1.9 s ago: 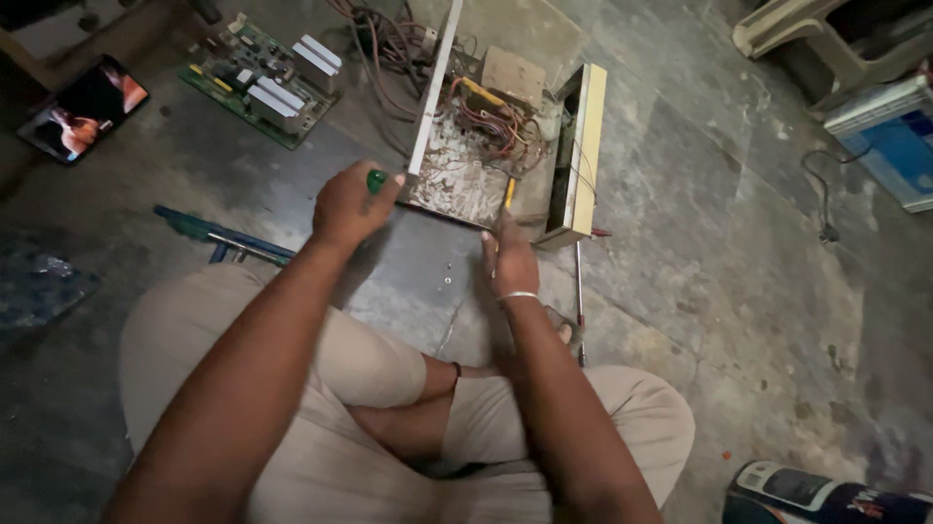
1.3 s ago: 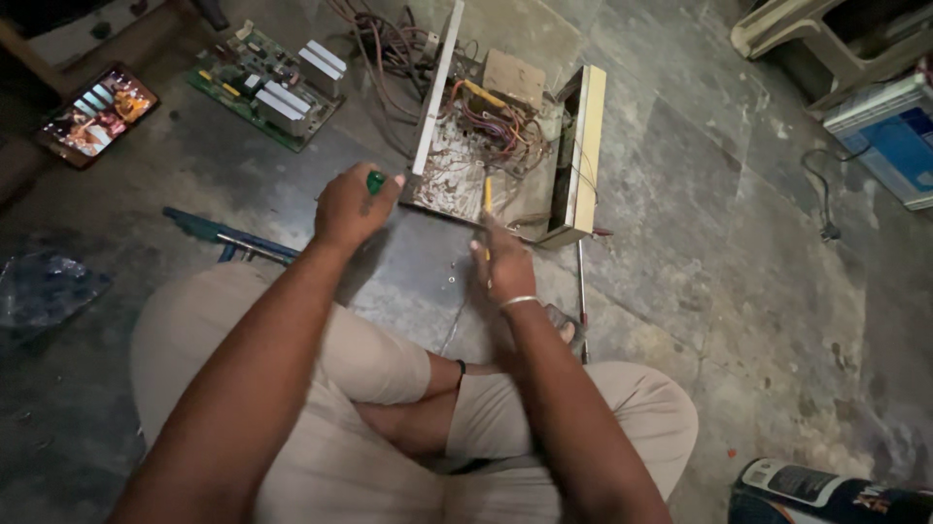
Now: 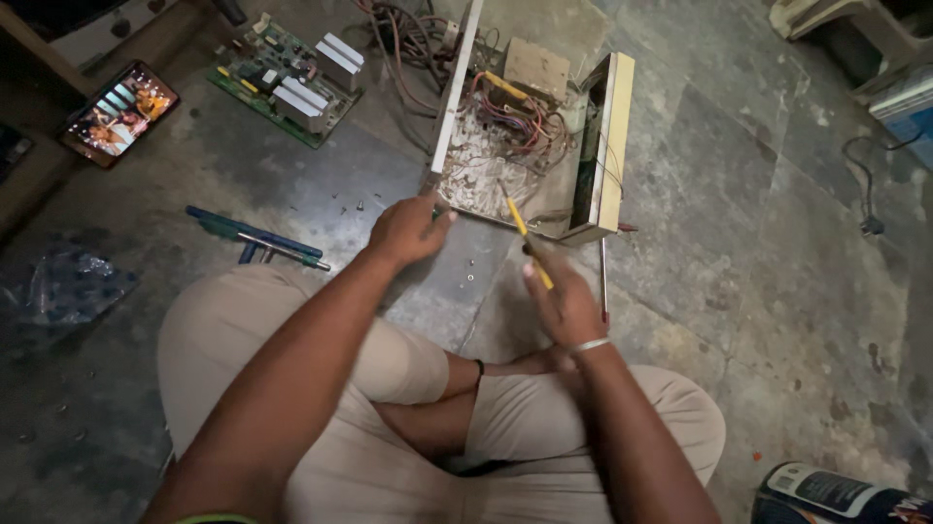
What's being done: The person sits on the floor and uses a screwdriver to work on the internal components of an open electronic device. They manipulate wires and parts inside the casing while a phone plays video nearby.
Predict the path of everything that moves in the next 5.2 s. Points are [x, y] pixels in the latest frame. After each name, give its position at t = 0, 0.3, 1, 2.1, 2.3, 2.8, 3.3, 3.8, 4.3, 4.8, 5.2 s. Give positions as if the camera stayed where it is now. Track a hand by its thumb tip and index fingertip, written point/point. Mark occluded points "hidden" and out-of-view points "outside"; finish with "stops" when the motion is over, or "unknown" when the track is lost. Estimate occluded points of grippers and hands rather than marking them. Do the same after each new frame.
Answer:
yellow-handled screwdriver: [526, 239] [505, 273] [508, 283] [591, 265] [584, 260] [565, 269] [559, 271] [551, 277] [556, 277] [564, 277] [574, 265]
left hand: [453, 216]/[442, 209] [451, 225]/[448, 216] [444, 234]/[448, 218] [448, 239]/[446, 226] [447, 241]/[446, 228] [453, 239]/[451, 226] [451, 240]/[450, 229] [454, 238]/[454, 226] [454, 242]/[452, 231] stops
right hand: [528, 269]/[529, 237] [496, 305]/[503, 270] [507, 310]/[511, 279] [591, 267]/[594, 259] [581, 259]/[585, 253] [569, 279]/[570, 266] [556, 293]/[557, 272] [544, 294]/[549, 271] [550, 294]/[553, 268] [557, 289]/[560, 266] [578, 286]/[575, 266]

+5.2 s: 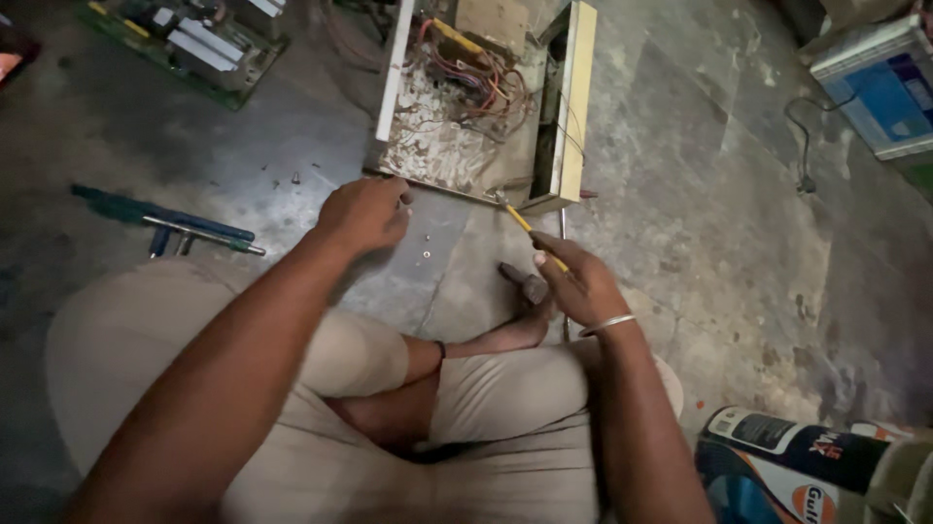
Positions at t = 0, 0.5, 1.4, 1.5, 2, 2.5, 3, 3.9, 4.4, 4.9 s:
yellow-handled screwdriver: [535, 236] [534, 244] [522, 229] [525, 224] [546, 232] [528, 242] [526, 228] [517, 210] [517, 203] [507, 211]
right hand: [539, 259]/[536, 236] [532, 260]/[532, 238] [516, 252]/[522, 226] [518, 248]/[524, 222] [544, 251]/[544, 227] [524, 254]/[526, 231] [524, 244]/[526, 227] [511, 225]/[516, 208] [516, 218]/[520, 198] [504, 229]/[507, 212]

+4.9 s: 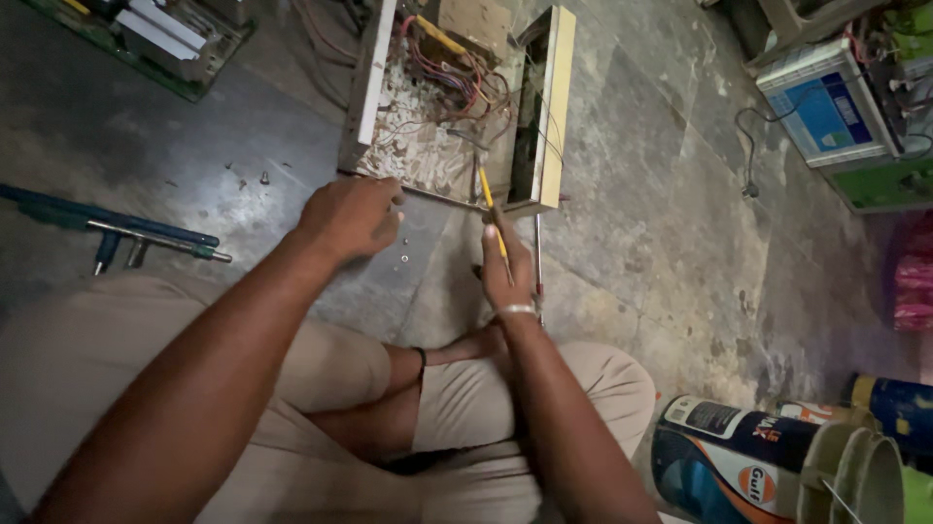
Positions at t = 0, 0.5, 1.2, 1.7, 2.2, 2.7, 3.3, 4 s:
yellow-handled screwdriver: [493, 213] [494, 216] [503, 188] [502, 212] [521, 218] [518, 191] [543, 227] [542, 218]
right hand: [491, 231]/[493, 213] [493, 234]/[497, 210] [497, 208]/[502, 187] [499, 229]/[504, 211] [516, 228]/[521, 209] [507, 204]/[517, 185] [545, 221]/[533, 225] [541, 220]/[537, 215]

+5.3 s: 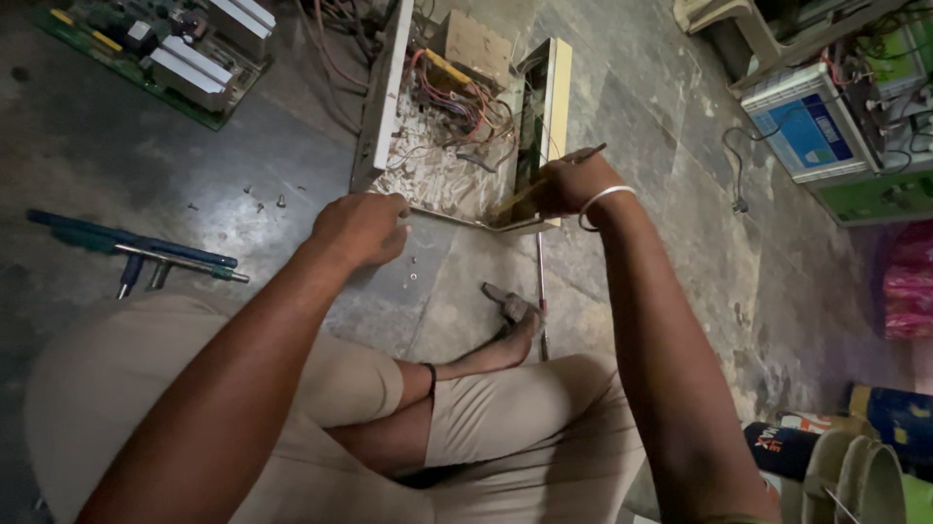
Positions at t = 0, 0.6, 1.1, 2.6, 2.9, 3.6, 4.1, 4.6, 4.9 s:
yellow-handled screwdriver: [545, 180] [535, 195] [534, 208] [547, 232] [517, 245] [490, 218] [473, 209] [479, 207] [476, 215]
left hand: [403, 232]/[400, 215] [404, 226]/[400, 211] [398, 230]/[397, 211] [400, 228]/[397, 211] [396, 231]/[391, 214] [386, 233]/[381, 217] [374, 234]/[371, 223] [344, 221]/[339, 216] [348, 209]/[349, 197]
right hand: [540, 172]/[541, 184] [540, 185]/[538, 193] [537, 195]/[529, 212] [571, 225]/[547, 224] [524, 241]/[509, 241] [518, 212]/[496, 217] [504, 205]/[483, 204] [514, 208]/[484, 200] [513, 214]/[489, 212]

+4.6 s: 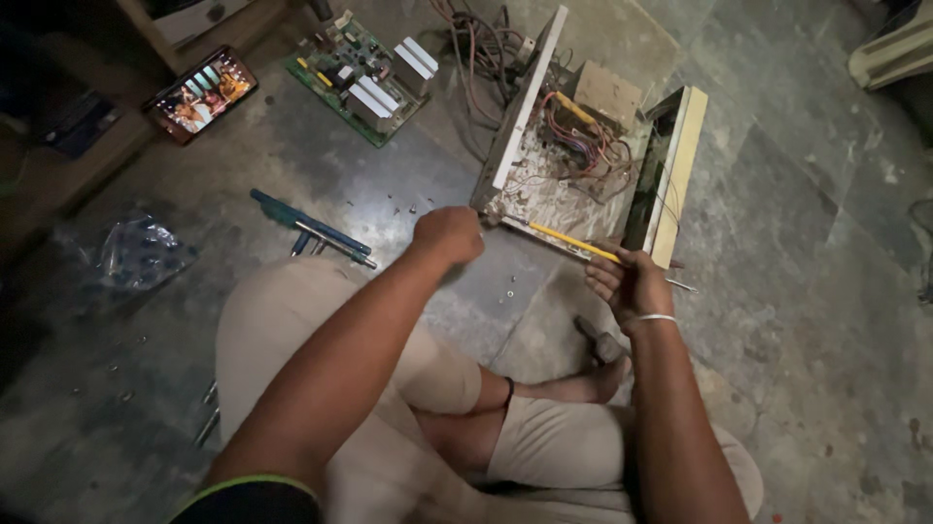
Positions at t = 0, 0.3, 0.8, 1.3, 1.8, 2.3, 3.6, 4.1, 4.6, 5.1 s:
yellow-handled screwdriver: [592, 249] [587, 256] [583, 258] [609, 266] [566, 253] [555, 263] [581, 276] [572, 285] [569, 281] [575, 278]
green-handled screwdriver: hidden hidden hidden hidden hidden hidden hidden [78, 294] [111, 302] [152, 308]
left hand: [470, 241]/[466, 236] [476, 231]/[478, 222] [487, 229]/[486, 225] [481, 226]/[474, 224] [466, 232]/[468, 222] [455, 226]/[458, 225] [149, 185]/[112, 178] [114, 272]/[100, 273] [156, 282]/[138, 282] [191, 292]/[173, 282]
right hand: [627, 254]/[598, 243] [625, 259]/[601, 255] [622, 258]/[596, 254] [632, 258]/[612, 255] [576, 261]/[566, 251] [566, 266]/[552, 259] [583, 274]/[577, 277] [578, 281]/[569, 275] stops

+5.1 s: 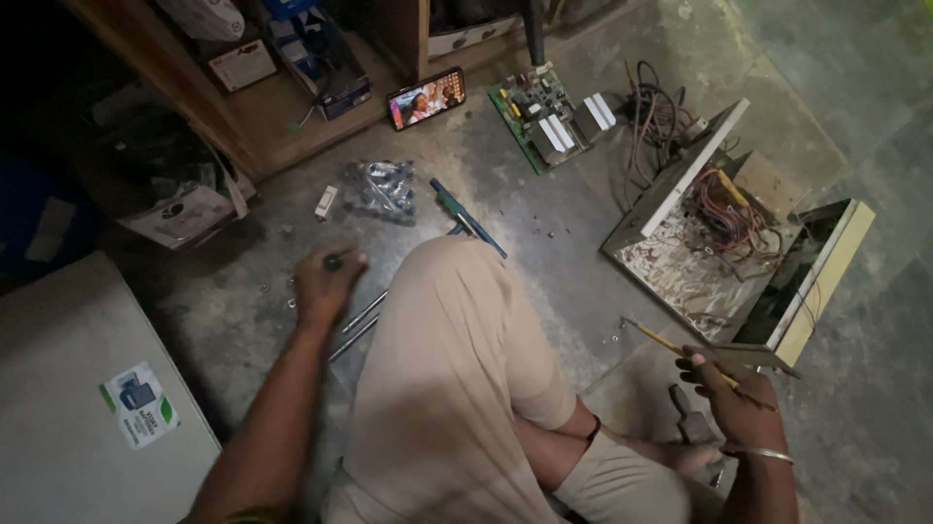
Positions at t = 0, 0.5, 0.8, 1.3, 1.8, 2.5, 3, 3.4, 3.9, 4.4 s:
yellow-handled screwdriver: [690, 357] [633, 374] [600, 396] stops
green-handled screwdriver: [332, 262] [349, 246] [362, 239] [392, 220] [581, 301] [604, 322] [610, 323] [600, 316] [630, 337] [612, 325]
clear plastic bag with blue print: [379, 191] [379, 191] [392, 197] [492, 187] [762, 322] [711, 321] [703, 323] [706, 328] [717, 340] [715, 348]
left hand: [363, 259]/[352, 248] [366, 251]/[357, 227] [367, 222]/[368, 215] [429, 227]/[437, 212] [618, 313]/[628, 291] [638, 333]/[642, 315] [642, 329]/[645, 315] [638, 330]/[638, 307] [665, 361]/[659, 348] [649, 338]/[650, 317]
right hand: [698, 357]/[688, 350] [625, 403]/[625, 376] [598, 419]/[586, 402] [606, 357]/[608, 327] [698, 357]/[727, 347] [670, 374]/[686, 354] [639, 394]/[672, 341] [666, 370]/[676, 352] [646, 372]/[646, 356] [641, 376]/[642, 363]

